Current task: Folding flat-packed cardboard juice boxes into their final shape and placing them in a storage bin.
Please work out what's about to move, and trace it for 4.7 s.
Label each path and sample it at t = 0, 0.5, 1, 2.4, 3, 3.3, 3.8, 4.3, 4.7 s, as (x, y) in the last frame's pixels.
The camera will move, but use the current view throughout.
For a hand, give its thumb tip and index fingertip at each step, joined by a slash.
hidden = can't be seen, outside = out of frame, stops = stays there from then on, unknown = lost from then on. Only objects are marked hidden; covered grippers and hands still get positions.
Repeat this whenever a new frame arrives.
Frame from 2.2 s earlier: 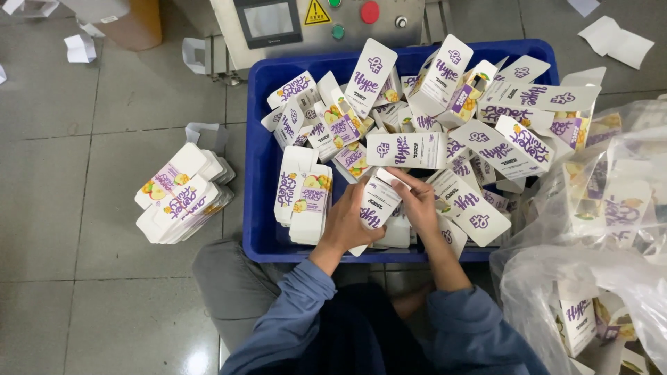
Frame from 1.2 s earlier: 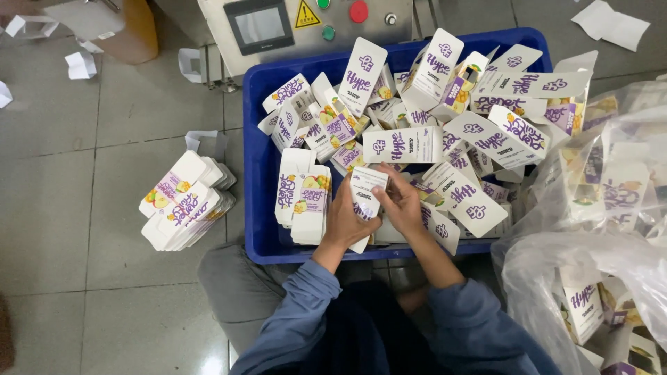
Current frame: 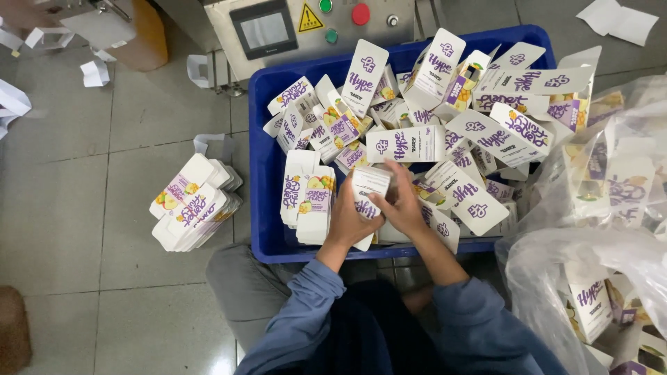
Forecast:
white and purple Hype carton: (369, 198) (361, 186) (507, 134) (506, 190) stops
white and purple Hype carton: (310, 195) (310, 195) (311, 194) (316, 177) (346, 175) (348, 179) (353, 196) (380, 183) (373, 206)
left hand: (385, 212)/(356, 168) (335, 180)/(335, 163) (313, 196)/(281, 178) (323, 183)/(306, 177) (369, 188)/(353, 184) (361, 184)/(347, 181) (350, 188)/(340, 173) (373, 205)/(355, 174) (371, 220)/(353, 168)
right hand: (368, 193)/(384, 159) (376, 189)/(376, 179) (464, 164)/(440, 146) (365, 203)/(366, 186) (380, 194)/(368, 181) (378, 188)/(375, 173) (376, 204)/(359, 180) (385, 199)/(386, 193) (385, 190)/(382, 165)

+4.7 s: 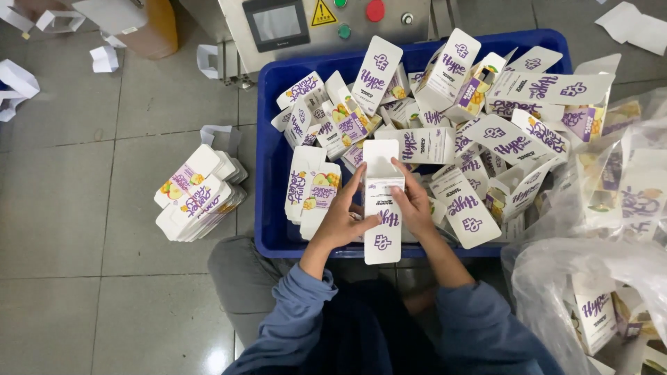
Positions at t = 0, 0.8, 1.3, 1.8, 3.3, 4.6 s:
white and purple Hype carton: (382, 202) (374, 220) (377, 220) (374, 213) (374, 216) (366, 220)
left hand: (379, 216)/(364, 163) (376, 203)/(369, 201) (370, 200)/(368, 184) (376, 206)/(363, 175) (389, 234)/(363, 186) (384, 235)/(360, 188)
right hand: (394, 186)/(393, 160) (398, 183)/(385, 180) (401, 183)/(393, 192) (389, 191)/(399, 155) (383, 194)/(380, 182) (390, 196)/(374, 187)

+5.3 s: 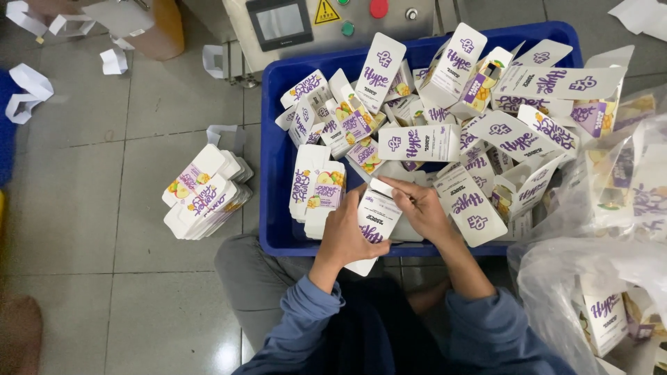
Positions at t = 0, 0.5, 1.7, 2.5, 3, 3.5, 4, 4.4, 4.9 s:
white and purple Hype carton: (375, 220) (372, 219) (362, 216) (563, 125) (508, 159) stops
white and purple Hype carton: (318, 190) (318, 190) (318, 190) (318, 190) (311, 187) (304, 180) (306, 146) (321, 152) (334, 143)
left hand: (388, 239)/(365, 187) (389, 234)/(362, 186) (383, 226)/(347, 176) (330, 193)/(292, 172) (339, 198)/(292, 175) (308, 180)/(297, 173) (351, 156)/(306, 138) (354, 165)/(338, 160) (344, 154)/(342, 161)
right hand: (396, 192)/(382, 182) (393, 200)/(380, 182) (388, 204)/(388, 170) (369, 214)/(367, 209) (362, 225)/(358, 215) (355, 202)/(352, 192) (351, 163)/(346, 154) (372, 155)/(364, 147) (360, 157)/(363, 142)

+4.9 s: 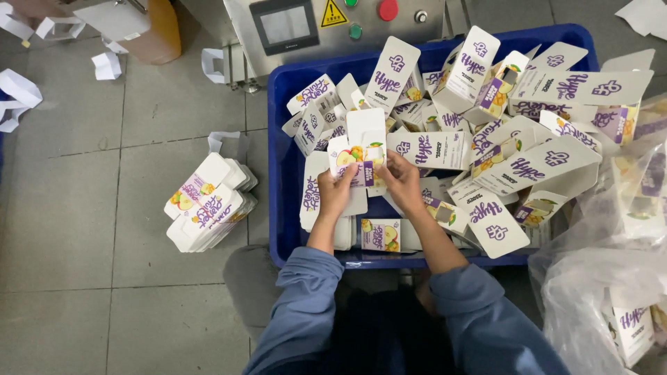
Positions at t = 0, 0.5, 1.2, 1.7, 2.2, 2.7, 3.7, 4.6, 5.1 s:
white and purple Hype carton: (360, 158) (344, 170) (372, 177) (372, 192) (376, 194) (374, 187) (373, 174) (377, 178) (374, 180)
left hand: (359, 164)/(357, 171) (327, 162)/(331, 164) (361, 174)/(338, 143) (361, 173)/(361, 171) (363, 173)/(363, 175) (360, 173)/(362, 165) (377, 192)/(357, 156) (378, 201)/(358, 162) (380, 195)/(356, 164)
right hand: (374, 167)/(377, 151) (386, 175)/(381, 142) (369, 175)/(380, 139) (370, 168)/(370, 176) (375, 162)/(374, 165) (373, 163)/(379, 173) (373, 163)/(373, 153) (376, 162)/(371, 156) (381, 168)/(368, 152)

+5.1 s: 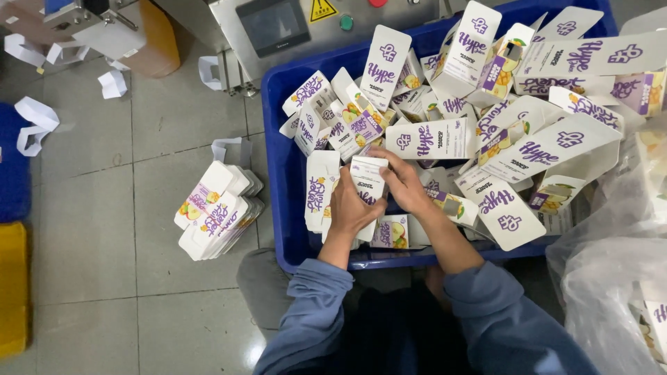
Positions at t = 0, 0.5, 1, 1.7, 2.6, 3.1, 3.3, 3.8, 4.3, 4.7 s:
white and purple Hype carton: (368, 185) (370, 190) (370, 195) (360, 201) (354, 194) (358, 191) stops
left hand: (384, 197)/(358, 166) (384, 202)/(365, 175) (388, 196)/(364, 173) (388, 194)/(369, 177) (390, 192)/(369, 179) (388, 198)/(363, 167) stops
right hand: (382, 168)/(367, 153) (369, 184)/(370, 162) (368, 184)/(368, 167) (369, 182)/(373, 169) (367, 186)/(366, 169) (377, 173)/(373, 162) (377, 174)/(372, 162) (382, 168)/(376, 166) (382, 168)/(372, 164) (379, 170)/(370, 161)

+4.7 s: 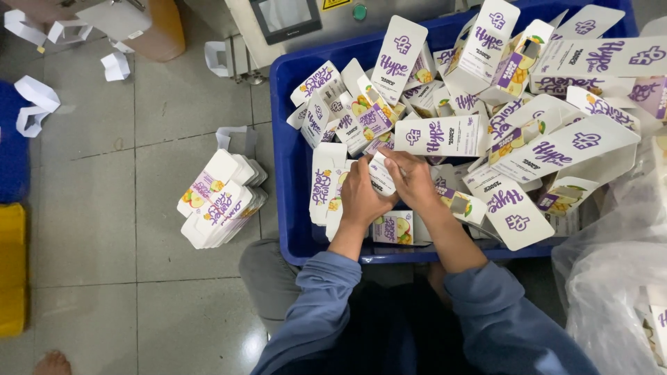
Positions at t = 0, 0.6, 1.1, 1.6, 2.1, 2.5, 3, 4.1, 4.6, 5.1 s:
white and purple Hype carton: (382, 175) (384, 177) (372, 172) (381, 167) (421, 102) stops
left hand: (397, 189)/(373, 157) (397, 193)/(376, 161) (393, 182)/(362, 156) (395, 184)/(351, 140) (328, 166)/(334, 150) (375, 227)/(405, 206) (274, 297)/(287, 263) outside/(261, 370) (363, 187)/(314, 163) (367, 192)/(314, 171)
right hand: (387, 160)/(378, 151) (378, 168)/(374, 152) (386, 166)/(379, 150) (390, 159)/(398, 133) (364, 184)/(381, 191) (328, 320)/(300, 292) (263, 326)/(267, 267) (323, 233)/(317, 205) (404, 211)/(415, 215) (405, 213)/(411, 211)

